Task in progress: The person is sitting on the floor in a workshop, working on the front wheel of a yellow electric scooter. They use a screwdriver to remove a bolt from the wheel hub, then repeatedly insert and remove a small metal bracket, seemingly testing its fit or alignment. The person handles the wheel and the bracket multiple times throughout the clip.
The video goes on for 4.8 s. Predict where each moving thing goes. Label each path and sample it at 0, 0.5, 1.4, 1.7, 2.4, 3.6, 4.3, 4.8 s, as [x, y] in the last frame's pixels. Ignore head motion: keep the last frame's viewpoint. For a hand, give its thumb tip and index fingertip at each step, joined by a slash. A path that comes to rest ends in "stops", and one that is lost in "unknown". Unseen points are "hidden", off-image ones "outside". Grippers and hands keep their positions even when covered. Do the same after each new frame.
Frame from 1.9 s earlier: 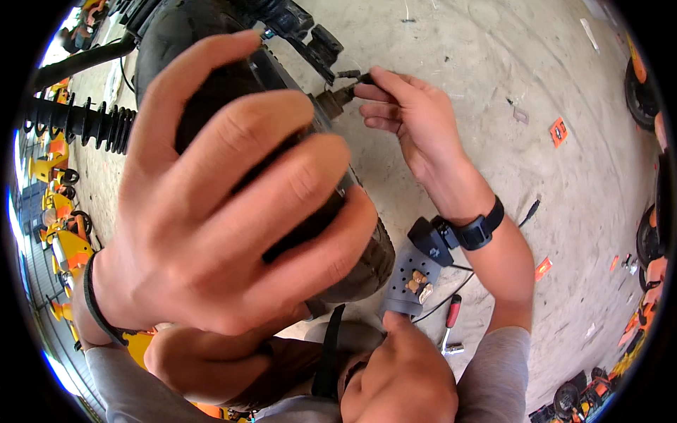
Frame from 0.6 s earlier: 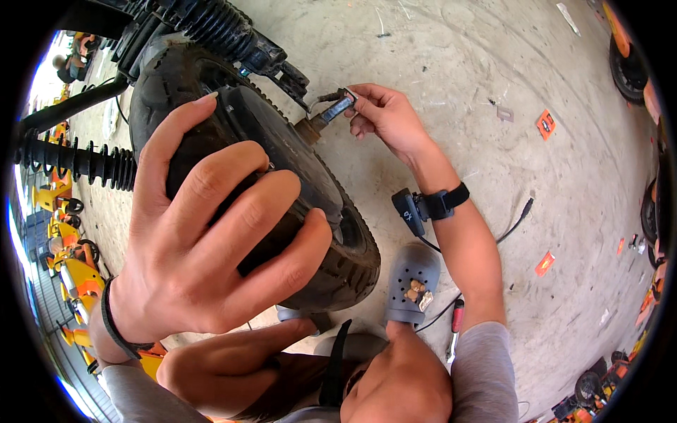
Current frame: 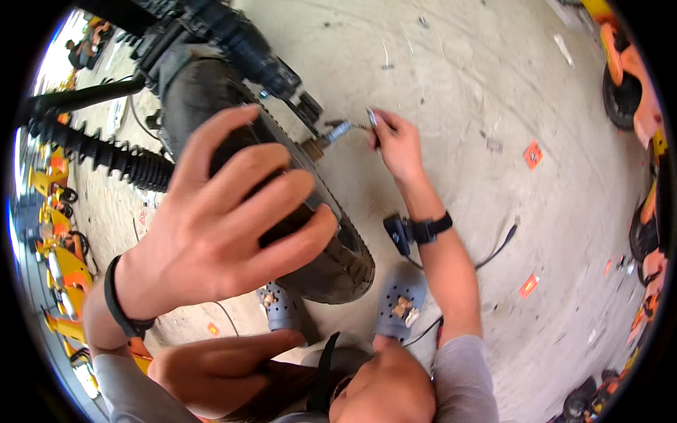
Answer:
black scooter wheel with hub motor: [264, 178] [255, 174] [211, 225] stops
small silver metal bracket: [372, 118] [424, 187] [398, 219] [227, 296] [168, 325] [184, 314] [190, 305] [197, 307]
left hand: [280, 235]/[314, 217] [283, 221]/[305, 210] [191, 254]/[176, 231] [218, 336]/[237, 296] [162, 333]/[152, 325] [170, 321]/[173, 294] [191, 333]/[189, 300] [197, 336]/[197, 309]
right hand: [373, 116]/[366, 113] [423, 185]/[411, 178] [400, 216]/[389, 188] [243, 282]/[222, 268] [187, 330]/[168, 306] [177, 308]/[173, 291] [206, 305]/[199, 289] [211, 309]/[207, 288]

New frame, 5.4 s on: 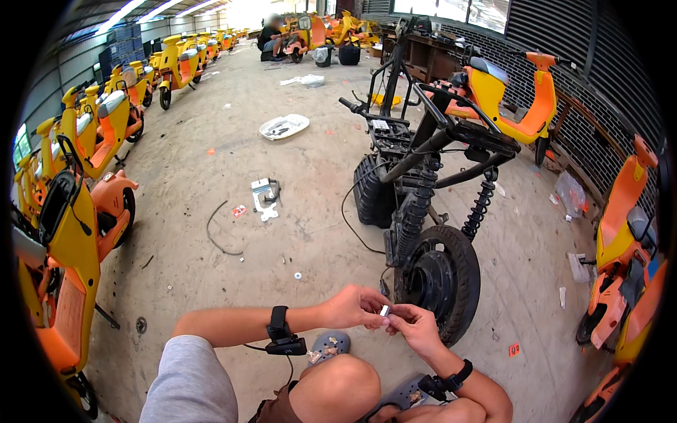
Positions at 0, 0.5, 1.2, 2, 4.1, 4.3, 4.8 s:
black scooter wheel with hub motor: [438, 283] [438, 283] [435, 287] [439, 289] [437, 294] stops
small silver metal bracket: [384, 311] [383, 309] [355, 263] [380, 283] [388, 290] stops
left hand: [387, 321]/[391, 310] [385, 318]/[386, 307] [360, 268]/[356, 261] [382, 293]/[380, 282] [388, 291]/[387, 285] [387, 292]/[387, 285] [384, 297]/[388, 287]
right hand: [391, 316]/[388, 307] [391, 315]/[387, 306] [449, 288]/[469, 264] [456, 284]/[479, 261] [457, 293]/[480, 271] stops

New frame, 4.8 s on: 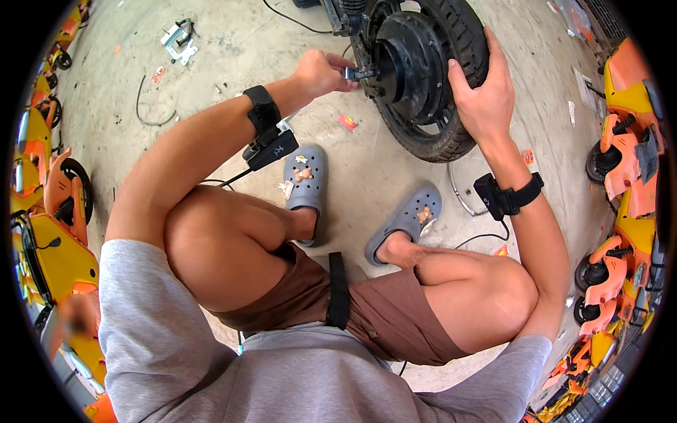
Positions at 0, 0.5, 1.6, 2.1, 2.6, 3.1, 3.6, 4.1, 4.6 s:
black scooter wheel with hub motor: [425, 72] [423, 64] hidden [425, 62] [421, 61] [417, 56] [415, 61] [417, 61] [421, 62]

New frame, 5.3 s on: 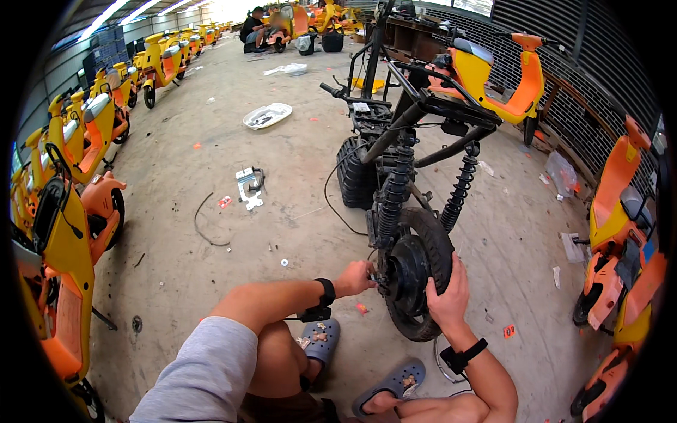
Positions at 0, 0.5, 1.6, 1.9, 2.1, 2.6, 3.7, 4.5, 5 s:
small silver metal bracket: [372, 276] [372, 277] [372, 279] [367, 277] [366, 277] [359, 277] [358, 270] [368, 281] [367, 283]
left hand: [377, 287]/[371, 276] [375, 287]/[372, 276] [371, 287]/[371, 277] [370, 285]/[371, 273] [372, 285]/[366, 273] [362, 277]/[361, 273] [358, 269]/[362, 266] [366, 276]/[369, 277] [366, 277]/[369, 282]

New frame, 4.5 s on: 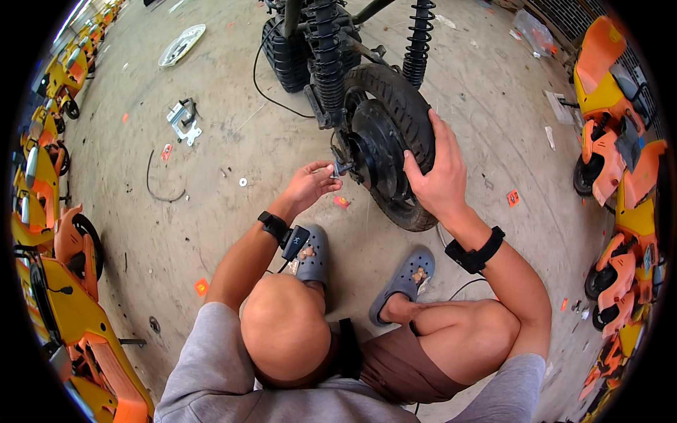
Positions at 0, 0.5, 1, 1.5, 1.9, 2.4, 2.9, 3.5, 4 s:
black scooter wheel with hub motor: [388, 146] [390, 144] [390, 143] [391, 143] [389, 150] [388, 154] [391, 160] [390, 167] [394, 161]
left hand: [331, 166]/[335, 166] [331, 167]/[338, 172] [329, 164]/[337, 172] [335, 164]/[334, 170] [337, 162]/[338, 166] [337, 157]/[338, 165] [339, 159]/[338, 161] [340, 158]/[338, 158] [345, 167]/[345, 163]

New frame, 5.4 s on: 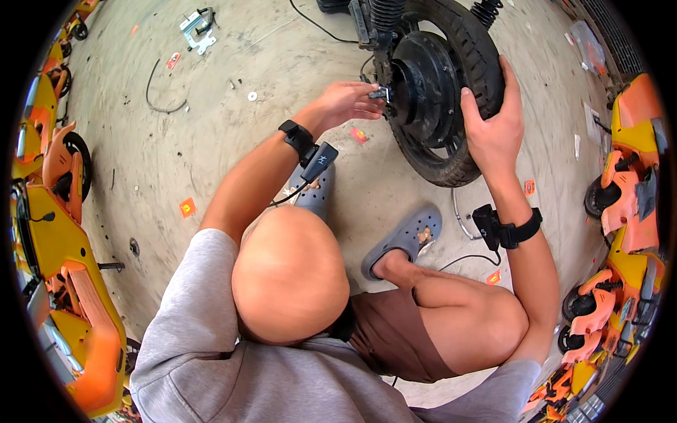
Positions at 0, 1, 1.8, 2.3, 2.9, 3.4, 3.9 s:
black scooter wheel with hub motor: [440, 90] [441, 85] [443, 86] [443, 86] [444, 89] [453, 80] [461, 80]
small silver metal bracket: [383, 94] [383, 94] [373, 94] [355, 100] [365, 96] [365, 98] hidden
left hand: [374, 86]/[380, 94] [377, 94]/[384, 98] [367, 92]/[374, 94] [352, 97]/[360, 97] [372, 90]/[375, 101] [366, 94]/[368, 105] [345, 87]/[344, 102]
right hand: [469, 90]/[502, 59] [474, 84]/[504, 56] [475, 88]/[506, 58] [472, 83]/[503, 54] [473, 82]/[504, 54] [474, 101]/[516, 69] [462, 136]/[495, 106]

